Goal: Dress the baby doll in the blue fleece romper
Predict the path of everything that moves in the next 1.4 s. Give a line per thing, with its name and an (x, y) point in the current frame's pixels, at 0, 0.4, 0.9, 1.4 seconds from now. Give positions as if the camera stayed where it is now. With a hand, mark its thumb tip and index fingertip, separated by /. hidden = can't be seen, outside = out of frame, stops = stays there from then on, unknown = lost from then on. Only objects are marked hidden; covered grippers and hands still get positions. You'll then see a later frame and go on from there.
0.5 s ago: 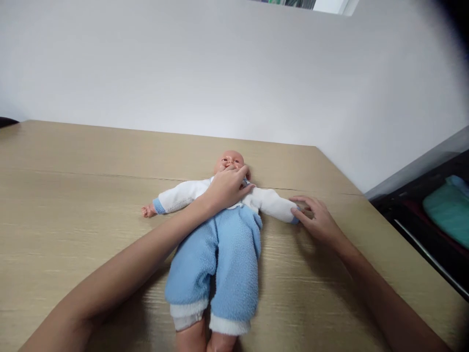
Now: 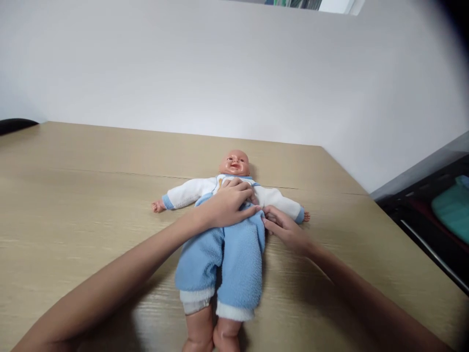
left hand: (261, 209)/(254, 206) (266, 204)/(257, 205) (271, 195)/(271, 188) (270, 211)/(275, 190)
right hand: (259, 219)/(259, 222) (260, 212)/(262, 215) (285, 215)/(291, 195) (288, 212)/(299, 200)

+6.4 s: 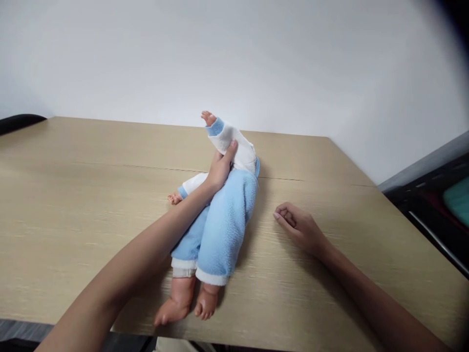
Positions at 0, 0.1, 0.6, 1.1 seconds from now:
baby doll in blue fleece romper: (230, 198) (234, 199) (244, 210) (244, 209)
left hand: (238, 139)/(240, 143) (243, 141)/(243, 144) (285, 195)/(285, 177) (213, 172)/(208, 180)

